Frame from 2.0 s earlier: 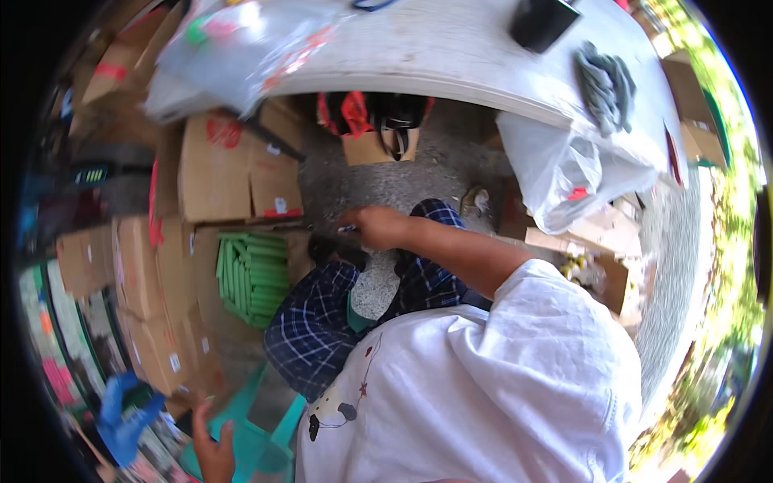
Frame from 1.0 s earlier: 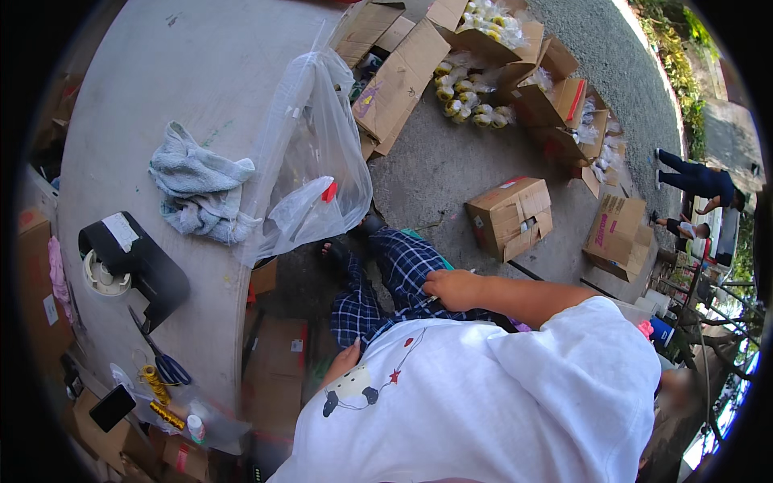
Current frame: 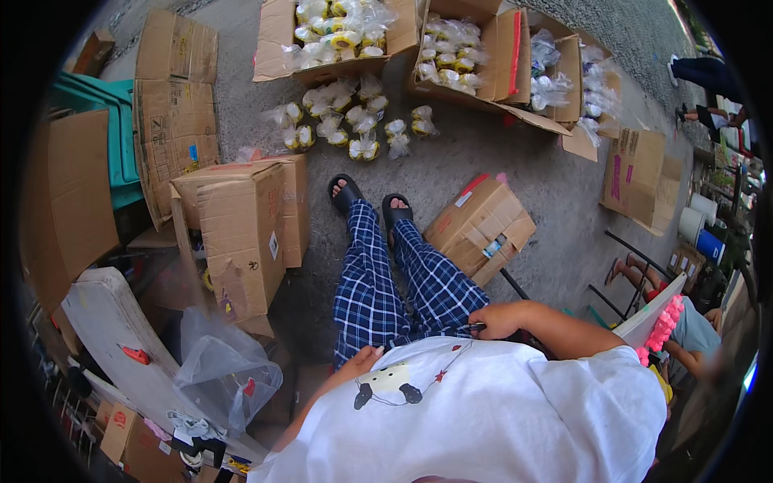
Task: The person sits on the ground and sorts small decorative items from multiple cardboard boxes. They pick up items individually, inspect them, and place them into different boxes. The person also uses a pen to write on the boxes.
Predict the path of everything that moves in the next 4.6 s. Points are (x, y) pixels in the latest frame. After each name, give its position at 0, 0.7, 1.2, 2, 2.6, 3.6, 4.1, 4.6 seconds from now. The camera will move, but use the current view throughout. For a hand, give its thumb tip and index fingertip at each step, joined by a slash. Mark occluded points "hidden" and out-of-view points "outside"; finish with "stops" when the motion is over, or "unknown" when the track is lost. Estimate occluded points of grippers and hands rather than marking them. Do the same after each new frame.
black pen: (475, 327) (368, 115) (372, 97) (337, 139) (330, 139) (345, 118) (358, 121) (414, 61)
clear bag of sunflower ornaments: (423, 121) (423, 121) (423, 121) (423, 121) (423, 121) (418, 127) (415, 122) (453, 59)
left hand: (382, 349)/(384, 359) (380, 114)/(384, 114) (378, 104)/(382, 106) (347, 141)/(348, 139) (338, 139)/(338, 139) (352, 123)/(342, 123) (369, 120)/(368, 115) (434, 61)/(426, 44)
right hand: (476, 339)/(472, 330) (463, 72)/(469, 54) (458, 60)/(462, 53) (443, 76)/(440, 67) (447, 40)/(451, 28) (426, 131)/(411, 129) (430, 118)/(423, 122) (466, 40)/(458, 38)

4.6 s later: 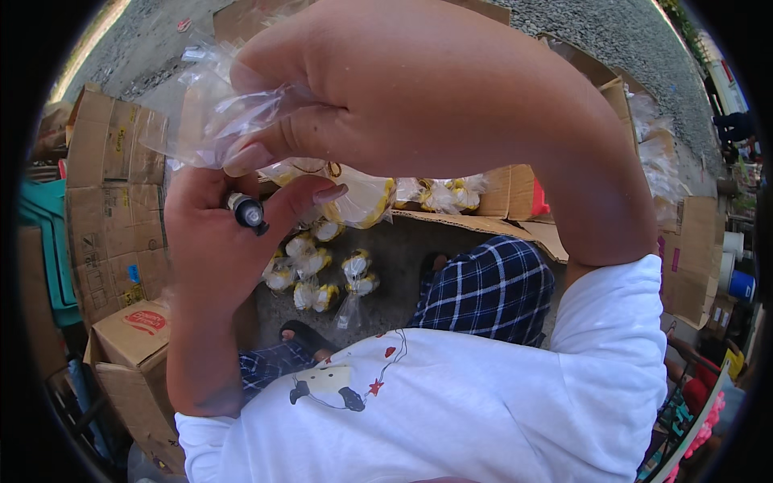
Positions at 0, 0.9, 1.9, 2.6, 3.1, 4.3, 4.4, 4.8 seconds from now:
black pen: (248, 211) (159, 126) (360, 79) (226, 109) (183, 167) (172, 300) (170, 303) (171, 311)
clear bag of sunflower ornaments: (338, 187) (313, 134) (398, 123) (319, 133) (300, 162) (258, 243) (256, 242) (257, 258)
open cardboard box with red tape: (477, 196) (440, 132) (442, 141) (441, 135) (441, 132) (437, 138) stops
left hand: (312, 189)/(283, 143) (266, 100)/(260, 95) (378, 95)/(373, 114) (273, 108)/(286, 134) (245, 160)/(258, 171) (210, 280)/(203, 267) (207, 280)/(200, 267) (205, 287)/(204, 276)
right hand: (316, 101)/(313, 101) (397, 200)/(389, 183) (431, 114)/(420, 108) (420, 130)/(414, 105) (495, 71)/(496, 66) (396, 118)/(402, 102) (398, 145)/(403, 125) (395, 146)/(404, 133)

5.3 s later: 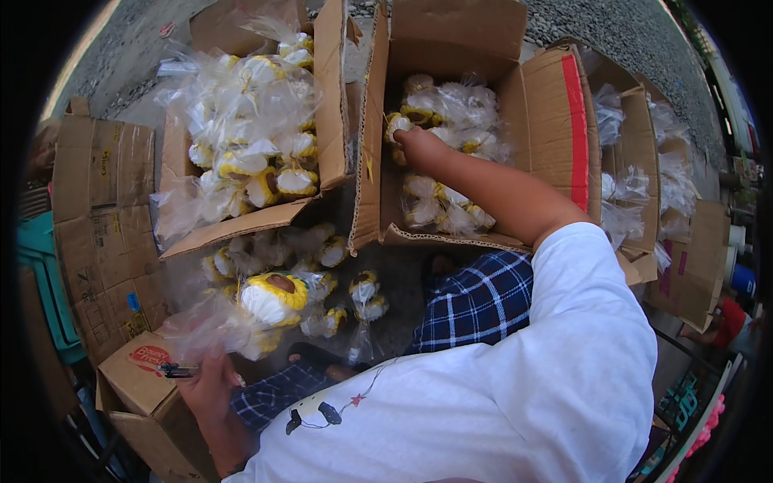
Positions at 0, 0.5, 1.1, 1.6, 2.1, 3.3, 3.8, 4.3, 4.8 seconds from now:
black pen: (178, 369) (183, 369) (184, 367) (184, 368) (186, 371) (176, 390) (189, 372) (188, 380) (196, 373)
clear bag of sunflower ornaments: (263, 310) (267, 310) (266, 308) (258, 311) (268, 312) (247, 319) (269, 305) (266, 315) (275, 318)
clear bag of sunflower ornaments: (420, 199) (420, 199) (420, 199) (420, 199) (420, 199) (420, 199) (420, 214) (417, 177) (406, 186)
left hand: (209, 342)/(209, 332) (213, 339)/(213, 332) (212, 339)/(214, 330) (211, 343)/(212, 333) (213, 339)/(214, 331) (203, 358)/(204, 352) (213, 342)/(217, 340) (220, 355)/(201, 331) (225, 345)/(229, 345)
right hand: (406, 150)/(401, 143) (401, 139)/(406, 132) (431, 83)/(435, 76) (402, 147)/(406, 135) (410, 188)/(397, 168) (442, 183)/(423, 167) (430, 205)/(406, 205) (442, 161)/(444, 151) (410, 199)/(420, 181)

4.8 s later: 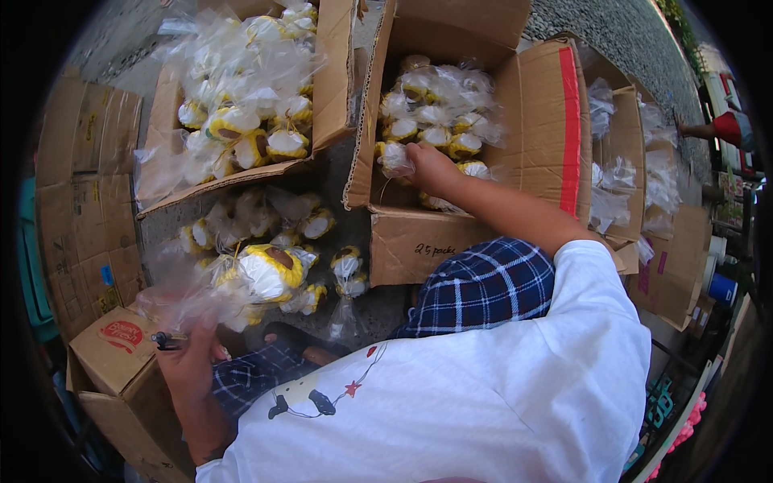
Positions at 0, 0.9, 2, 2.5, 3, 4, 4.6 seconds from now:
black pen: (167, 341) (177, 339) (402, 136) hidden hidden (213, 328) (221, 333)
clear bag of sunflower ornaments: (256, 283) (262, 279) (434, 159) (392, 181) (413, 182) stops
clear bag of sunflower ornaments: (396, 159) (393, 142) hidden (421, 142) stops
left hand: (200, 309)/(205, 310) (211, 310)/(214, 304) (422, 159)/(410, 146) unknown
right hand: (400, 173)/(411, 156) (410, 163)/(407, 135) (428, 181)/(415, 147) (402, 202)/(397, 175) (462, 152)/(455, 143) (451, 139)/(434, 107) (399, 104)/(412, 66)

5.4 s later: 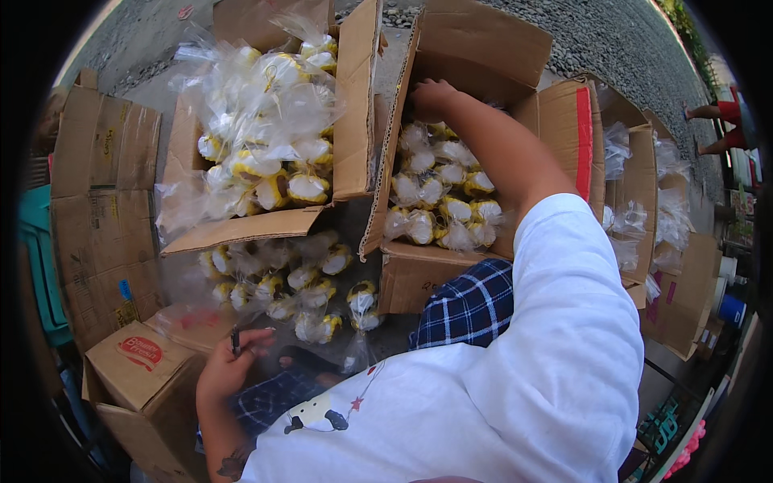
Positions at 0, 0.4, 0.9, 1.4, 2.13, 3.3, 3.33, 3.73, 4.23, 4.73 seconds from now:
black pen: (236, 342) (237, 351) (241, 354) (255, 330) (306, 299) (268, 317) (267, 318) (263, 303) (94, 414) (128, 392)
clear bag of sunflower ornaments: (275, 297) (275, 297) (275, 297) (275, 297) hidden (281, 301) (282, 301) (286, 295) (215, 362) (456, 62)
left hand: (254, 350)/(269, 333) (258, 361)/(269, 343) (262, 364)/(278, 347) (270, 340)/(276, 318) (310, 317)/(297, 281) (286, 320)/(270, 326) (285, 319)/(268, 325) (274, 299)/(271, 303) (116, 371)/(121, 363) outside
right hand: (418, 114)/(417, 103) (421, 130)/(420, 124) (429, 135)/(431, 123) (428, 124)/(421, 107) (456, 114)/(458, 92) (471, 123)/(473, 105) (469, 122)/(470, 104) (460, 124)/(463, 106) (463, 68)/(465, 60) (535, 8)/(522, 13)

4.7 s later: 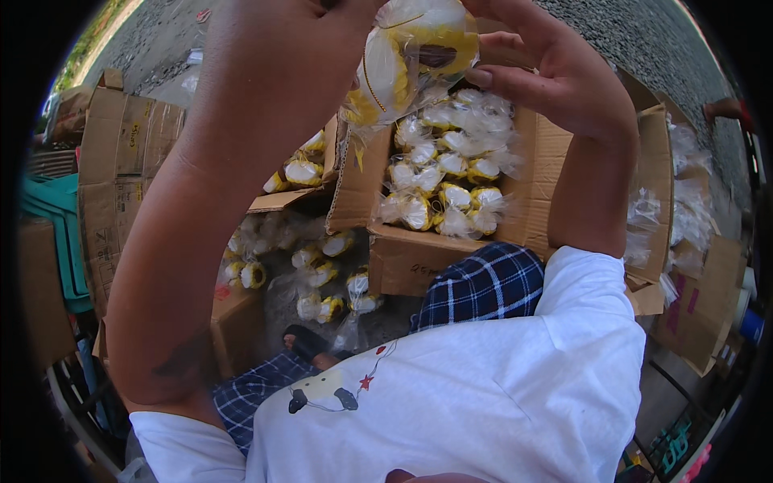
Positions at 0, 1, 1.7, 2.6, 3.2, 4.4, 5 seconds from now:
black pen: (131, 348) (209, 302) (220, 330) (225, 329) (218, 340) (228, 329) (232, 330)
clear bag of sunflower ornaments: (408, 58) (427, 80) (422, 83) (428, 87) stops
left hand: outside (237, 274)/(245, 261) (240, 313)/(248, 301) (245, 316)/(254, 307) (238, 325)/(246, 314) (250, 317)/(258, 305) (252, 320)/(261, 308)
right hand: (459, 3)/(460, 7) (432, 80)/(415, 58) (428, 78)/(414, 51) (432, 123)/(444, 101) (431, 121)/(444, 85) (411, 149)/(405, 128) (411, 138)/(407, 125)

